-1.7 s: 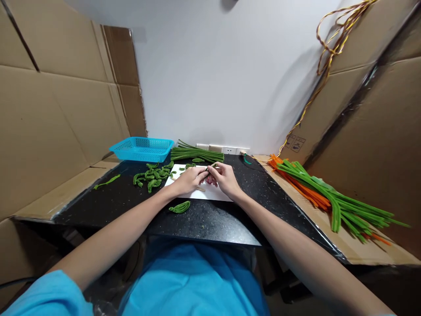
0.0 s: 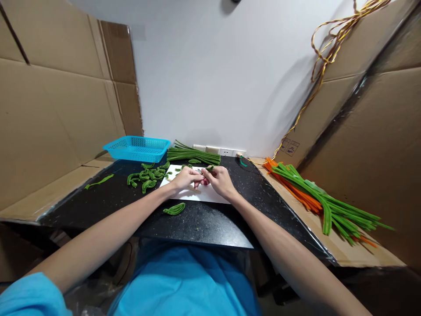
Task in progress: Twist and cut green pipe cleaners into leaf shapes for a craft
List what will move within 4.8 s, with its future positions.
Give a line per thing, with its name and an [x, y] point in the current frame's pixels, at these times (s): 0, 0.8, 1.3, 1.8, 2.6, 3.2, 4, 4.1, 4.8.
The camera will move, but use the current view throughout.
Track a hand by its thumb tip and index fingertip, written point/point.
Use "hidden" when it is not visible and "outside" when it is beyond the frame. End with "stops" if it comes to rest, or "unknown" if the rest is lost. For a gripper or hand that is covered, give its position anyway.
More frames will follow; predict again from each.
left hand: [207, 177]/[201, 185] [203, 173]/[200, 185] [205, 177]/[204, 185] [206, 173]/[203, 181] [199, 165]/[196, 164] [204, 172]/[199, 168] [201, 172]/[200, 174] [201, 173]/[200, 175] [207, 172]/[200, 176]
right hand: [201, 168]/[206, 182] [202, 175]/[201, 170] [203, 178]/[201, 177] [212, 174]/[204, 174] [204, 176]/[200, 175] [201, 175]/[203, 182] [202, 176]/[202, 184] [203, 176]/[202, 184] [206, 173]/[203, 176]

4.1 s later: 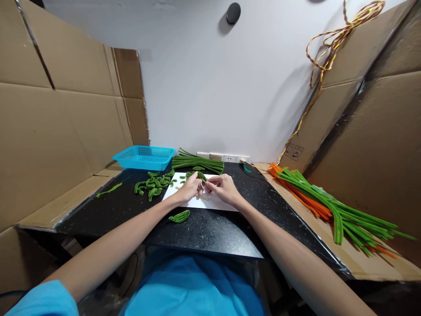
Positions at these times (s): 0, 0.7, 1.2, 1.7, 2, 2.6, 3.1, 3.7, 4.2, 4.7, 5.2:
left hand: [204, 180]/[203, 182] [210, 179]/[203, 183] [210, 178]/[206, 182] [207, 175]/[202, 179] [200, 171]/[203, 176] [207, 182]/[208, 174] [206, 183]/[207, 175] [206, 187]/[210, 181] [207, 187]/[209, 179] [209, 187]/[210, 178] [208, 184]/[207, 174]
right hand: [206, 183]/[206, 191] [209, 180]/[207, 183] [208, 179]/[207, 184] [207, 179]/[205, 182] [204, 184]/[204, 182] [211, 181]/[208, 180] [211, 180]/[207, 179] [211, 182]/[208, 187] [211, 181]/[208, 188] [211, 180]/[208, 187] [212, 180]/[207, 182]

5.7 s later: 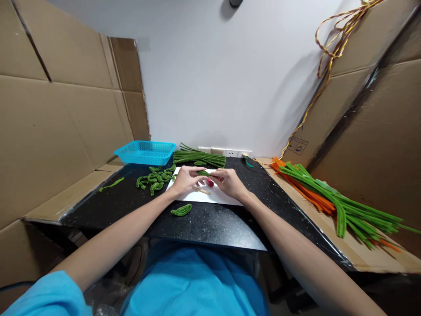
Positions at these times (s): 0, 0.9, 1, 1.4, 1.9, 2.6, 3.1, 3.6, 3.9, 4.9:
left hand: [210, 178]/[208, 169] [206, 170]/[204, 167] [206, 171]/[204, 167] [199, 164]/[203, 164] [205, 167]/[204, 167] [201, 165]/[200, 166] [207, 171]/[207, 162] [208, 173]/[207, 165] [204, 173]/[207, 170] [203, 172]/[207, 170]
right hand: [211, 177]/[211, 185] [211, 177]/[212, 185] [210, 179]/[212, 186] [211, 178]/[211, 184] [211, 180]/[212, 184] [212, 179]/[214, 182] [214, 177]/[213, 178] [211, 180]/[212, 184] [211, 180]/[212, 183] [219, 169]/[220, 177]

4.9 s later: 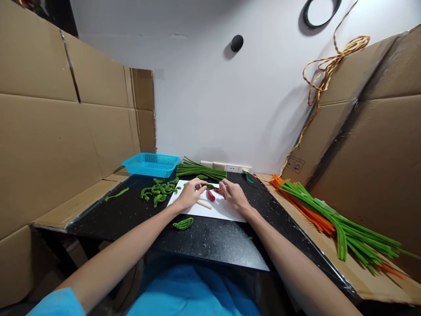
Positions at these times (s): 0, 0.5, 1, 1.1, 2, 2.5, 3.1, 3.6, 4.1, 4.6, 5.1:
red-handled pliers: [212, 193] [212, 193] [213, 192] [214, 194] [216, 187] [234, 180] [238, 181] [247, 178] [253, 178] [257, 179] [258, 180]
left hand: [205, 187]/[208, 185] [171, 167]/[174, 168] [171, 175]/[172, 179] [171, 174]/[173, 177] [168, 173]/[171, 175] [172, 172]/[176, 173] [175, 174]/[178, 177] stops
right hand: [220, 185]/[220, 192] [222, 190]/[221, 187] [222, 192]/[218, 189] [223, 192]/[219, 189] [222, 186]/[221, 189] [229, 182]/[235, 178] [246, 171]/[232, 175] [249, 172]/[248, 172] [259, 164]/[256, 173] [246, 169]/[251, 180] [248, 171]/[250, 180]

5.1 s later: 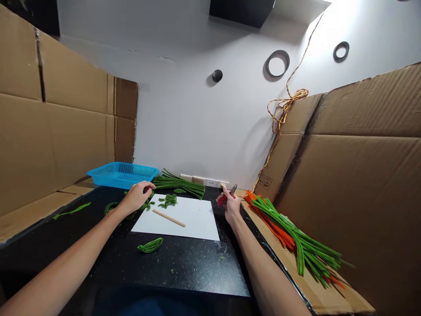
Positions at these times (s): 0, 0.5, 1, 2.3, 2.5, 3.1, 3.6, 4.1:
red-handled pliers: [227, 195] [230, 196] [230, 196] [229, 193] [228, 194] [208, 190] [198, 194] [211, 190]
long green pipe cleaner: hidden hidden hidden hidden hidden [197, 181] [191, 194] [190, 198]
left hand: [152, 188]/[155, 189] [151, 189]/[155, 190] [167, 181]/[170, 182] [174, 184]/[175, 185] [176, 179]/[177, 179] [194, 183]/[190, 190] [197, 197]/[193, 205] [191, 204]/[190, 180]
right hand: [223, 185]/[225, 194] [227, 184]/[230, 195] [224, 186]/[226, 195] [221, 188]/[221, 197] [221, 187]/[221, 197] [204, 190]/[203, 184] [199, 193]/[196, 193] [198, 187]/[199, 189]

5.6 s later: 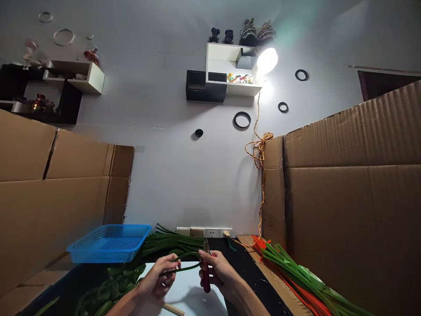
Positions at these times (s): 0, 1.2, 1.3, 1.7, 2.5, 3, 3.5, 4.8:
red-handled pliers: [206, 265] [207, 260] [206, 261] [205, 260] [208, 251] [215, 247] [205, 252] [201, 260]
long green pipe cleaner: [185, 269] [185, 252] [186, 253] [182, 257] [181, 267] [193, 236] [182, 246] [181, 251]
left hand: [179, 260]/[178, 264] [169, 247]/[174, 251] [172, 251]/[174, 251] [172, 253]/[172, 252] [164, 246]/[171, 248] [171, 261]/[172, 247] [171, 254]/[171, 247] [168, 247]/[167, 246]
right hand: [198, 248]/[203, 260] [199, 249]/[204, 256] [199, 249]/[204, 257] [194, 254]/[202, 261] [195, 254]/[199, 250] [203, 243]/[208, 245] [195, 250]/[197, 247] [196, 263]/[191, 263]

